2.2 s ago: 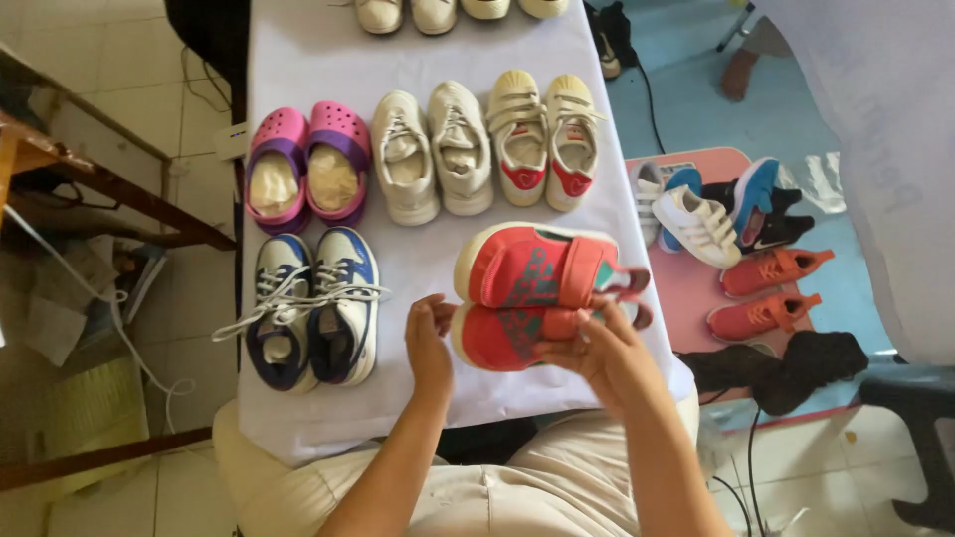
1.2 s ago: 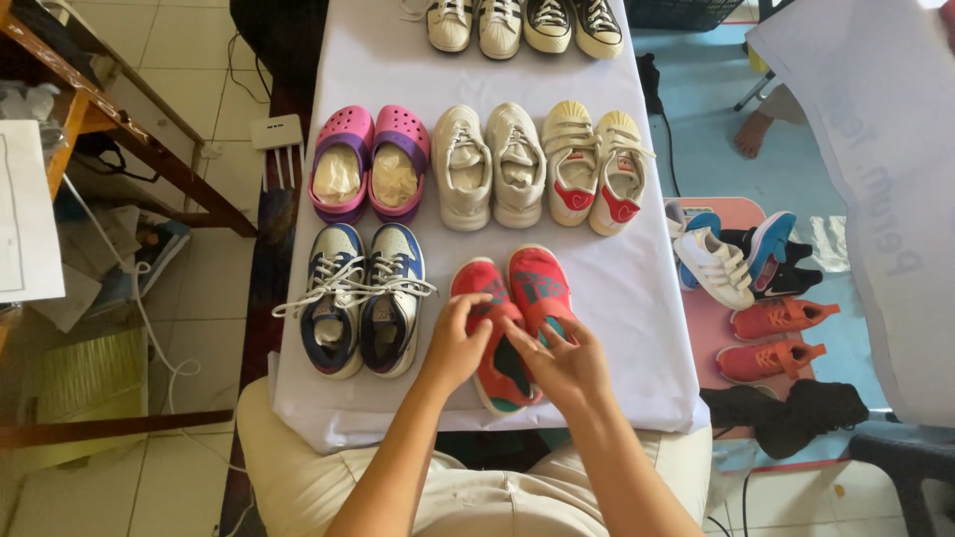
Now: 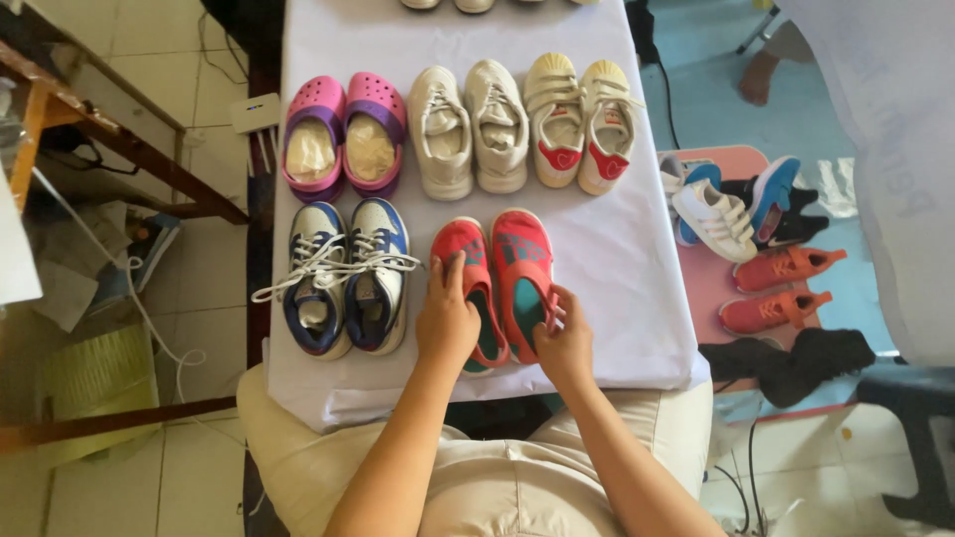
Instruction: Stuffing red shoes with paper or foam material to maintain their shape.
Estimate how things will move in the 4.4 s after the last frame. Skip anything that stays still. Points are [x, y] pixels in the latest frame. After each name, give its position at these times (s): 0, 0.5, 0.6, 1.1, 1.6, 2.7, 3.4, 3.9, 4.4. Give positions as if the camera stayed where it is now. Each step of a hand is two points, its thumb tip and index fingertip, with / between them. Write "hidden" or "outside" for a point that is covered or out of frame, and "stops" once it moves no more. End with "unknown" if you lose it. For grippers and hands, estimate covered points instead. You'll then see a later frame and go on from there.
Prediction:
clear plastic bag: hidden hidden hidden [728, 425] [728, 425] [802, 420] [805, 389] [805, 392] [818, 376]
cream crumpled paper wad: hidden hidden hidden hidden hidden hidden [847, 409] [819, 424] [779, 332]
left hand: [466, 307]/[460, 253] [475, 301]/[462, 253] [473, 300]/[462, 254] [464, 297]/[463, 253] [468, 297]/[469, 254] [468, 299]/[468, 256] [742, 419]/[768, 395] [743, 407]/[782, 393] [724, 332]/[746, 327]
right hand: [541, 328]/[554, 288] [535, 317]/[556, 291] [535, 317]/[557, 292] [628, 313]/[632, 299] [723, 414]/[711, 430] [845, 468]/[830, 464] [720, 456]/[713, 459] [742, 446]/[737, 454] [788, 454]/[790, 465]

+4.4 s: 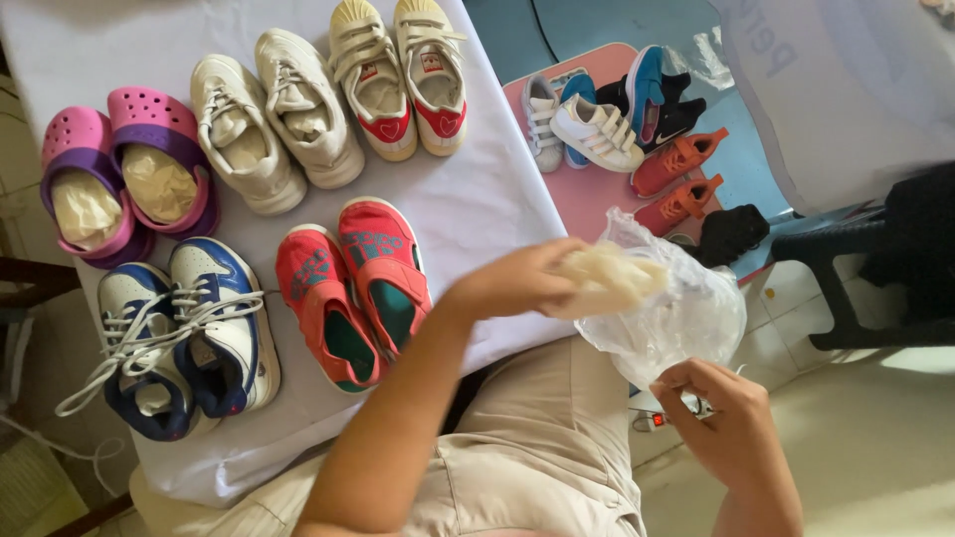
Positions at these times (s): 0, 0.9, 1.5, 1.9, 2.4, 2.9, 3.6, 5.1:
clear plastic bag: [667, 306] [683, 339] [662, 326] [659, 322] [745, 302] [673, 325] [649, 322] [579, 402]
cream crumpled paper wad: [609, 280] [454, 241] stops
white crumpled paper: hidden hidden [644, 318] [585, 304] [503, 285] [494, 317] [492, 313] [319, 378]
left hand: [568, 288]/[597, 270] [696, 387]/[728, 335] [645, 337]/[673, 308] [642, 333]/[652, 323] [527, 286]/[518, 280] [513, 316]/[503, 307] [511, 311]/[502, 301] [288, 367]/[294, 344]
right hand: [663, 386]/[665, 398] [577, 423]/[577, 434] [585, 424]/[581, 429] [605, 412]/[604, 420] [859, 367]/[863, 365] [690, 343]/[690, 345] [612, 351]/[626, 341] [336, 386]/[333, 351]

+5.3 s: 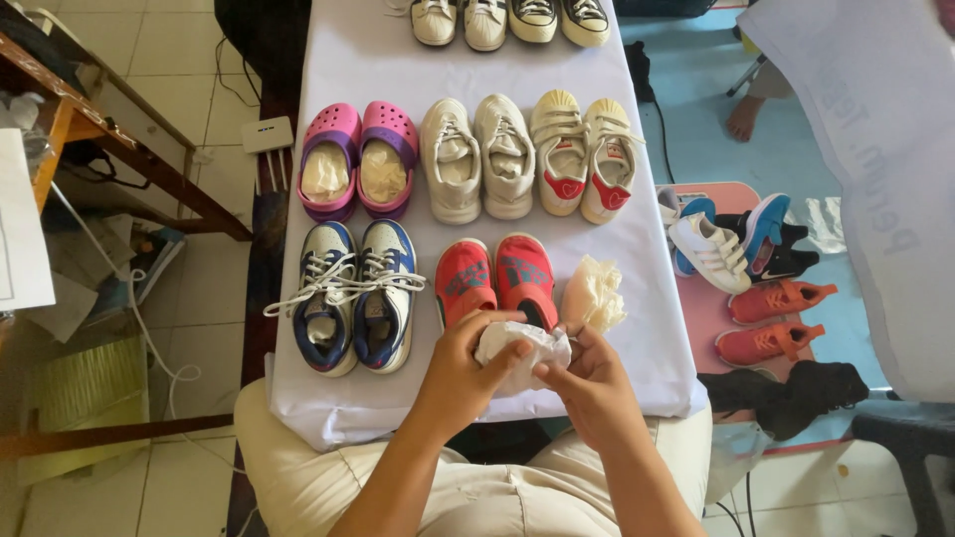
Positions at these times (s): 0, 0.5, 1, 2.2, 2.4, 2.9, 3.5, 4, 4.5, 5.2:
white crumpled paper: [524, 355] [535, 359] [555, 360] [561, 347] [552, 344] [545, 355] [543, 355] [519, 346] [542, 360] [548, 352]
left hand: [529, 342]/[519, 323] [525, 367]/[525, 338] [543, 388]/[530, 313] [544, 365]/[528, 314] [529, 345]/[497, 282] [519, 343]/[482, 276] [541, 396]/[525, 293] [534, 345]/[513, 320] [561, 359]/[520, 306] [565, 372]/[545, 326]
right hand: [538, 367]/[551, 342] [551, 373]/[570, 351] [571, 369]/[604, 375] [570, 367]/[569, 348] [572, 366]/[575, 346] [556, 371]/[564, 352] [570, 366]/[552, 370] [582, 356]/[550, 338] [550, 374]/[530, 363] [544, 363]/[542, 360]

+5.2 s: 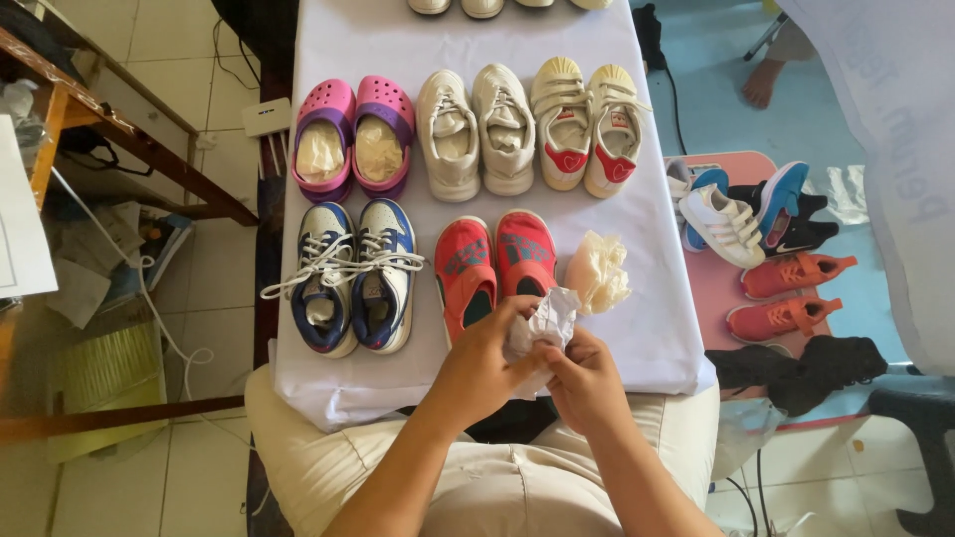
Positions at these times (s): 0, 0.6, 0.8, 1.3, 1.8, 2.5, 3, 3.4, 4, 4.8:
white crumpled paper: [543, 331] [545, 353] [562, 343] [557, 340] [537, 330] [552, 354] [547, 342] [553, 344] [569, 352] [553, 337]
left hand: [560, 351]/[539, 304] [575, 363]/[547, 297] [593, 369]/[555, 298] [578, 363]/[540, 342] [568, 352]/[530, 332] [573, 382]/[546, 350] [564, 355]/[544, 328] [557, 343]/[534, 304] [577, 341]/[564, 329] [542, 331]/[542, 329]
right hand: [540, 342]/[538, 339] [557, 329]/[564, 335] [577, 325]/[584, 330] [583, 315]/[588, 303] [577, 320]/[576, 276] [581, 328]/[591, 309] [563, 339]/[551, 313] [573, 318]/[552, 327] [599, 312]/[582, 335] [563, 337]/[546, 317]

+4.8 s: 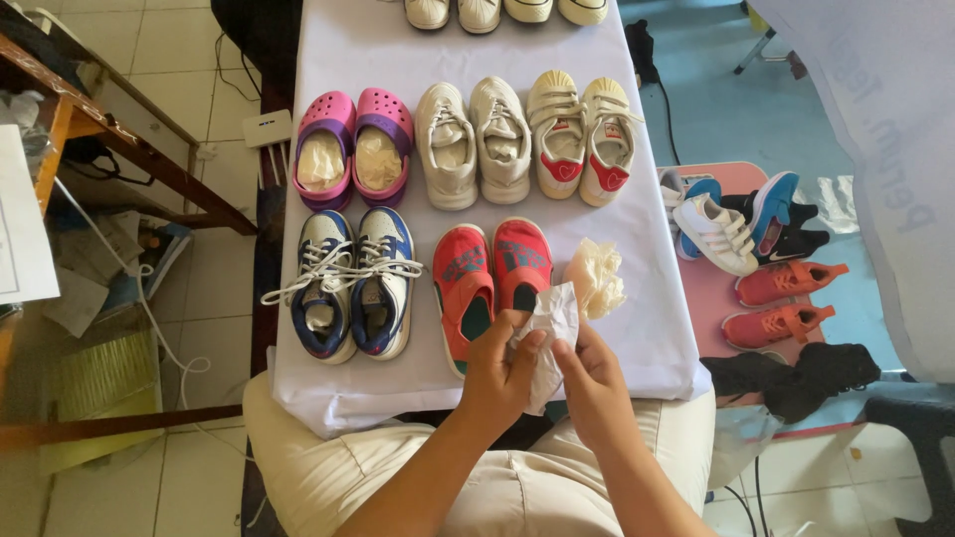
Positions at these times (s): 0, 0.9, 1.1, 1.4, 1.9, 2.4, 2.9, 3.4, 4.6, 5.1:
white crumpled paper: [548, 339] [559, 351] [548, 345] [551, 346] [554, 349] [566, 342] [559, 339] [555, 342] [470, 373] [455, 371]
left hand: [537, 333]/[537, 332] [537, 332]/[520, 331] [521, 330]/[506, 333] [523, 338]/[508, 343] [544, 344]/[525, 330] [569, 353]/[538, 328] [564, 350]/[536, 328] [552, 358]/[530, 332] [408, 432]/[392, 386] [411, 430]/[391, 381]
right hand: [557, 339]/[541, 320] [556, 350]/[562, 320] [558, 352]/[547, 320] [549, 353]/[544, 362] [556, 352]/[554, 360] [571, 341]/[571, 350] [569, 338]/[566, 341] [563, 342]/[568, 346] [510, 354]/[515, 340] [489, 356]/[494, 343]

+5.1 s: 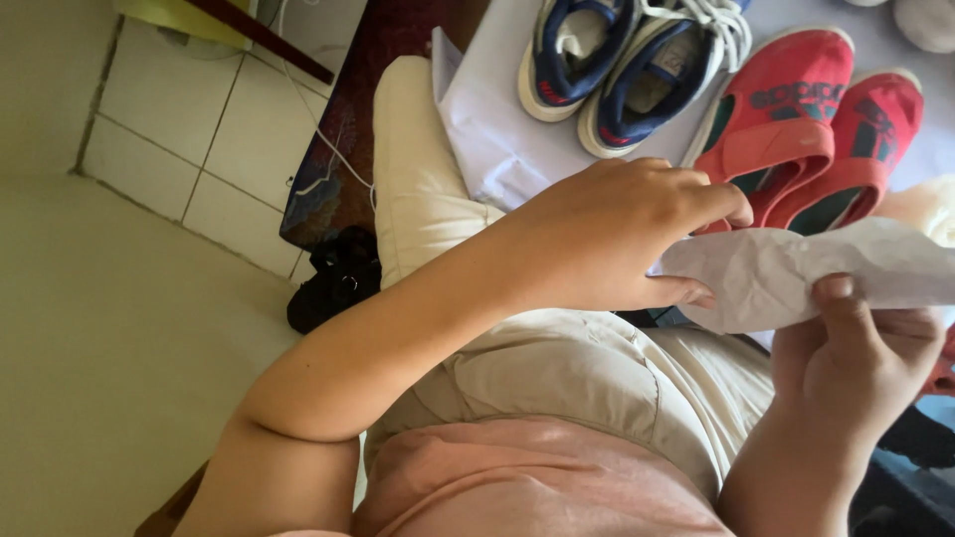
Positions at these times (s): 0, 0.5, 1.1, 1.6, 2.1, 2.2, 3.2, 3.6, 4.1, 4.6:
white crumpled paper: [798, 274] [841, 279] outside [952, 335] [893, 332] [892, 330] [933, 310] [897, 337] [920, 333] [891, 331]
left hand: [696, 310]/[729, 237] [853, 327]/[826, 246] outside outside/[880, 301] [915, 325]/[840, 304] [921, 330]/[840, 302] [908, 307]/[819, 272] [904, 341]/[833, 302] [924, 339]/[844, 300] [938, 352]/[848, 310]
right hand: [825, 276]/[849, 266] [839, 275]/[848, 275] outside outside outside outside outside outside outside outside

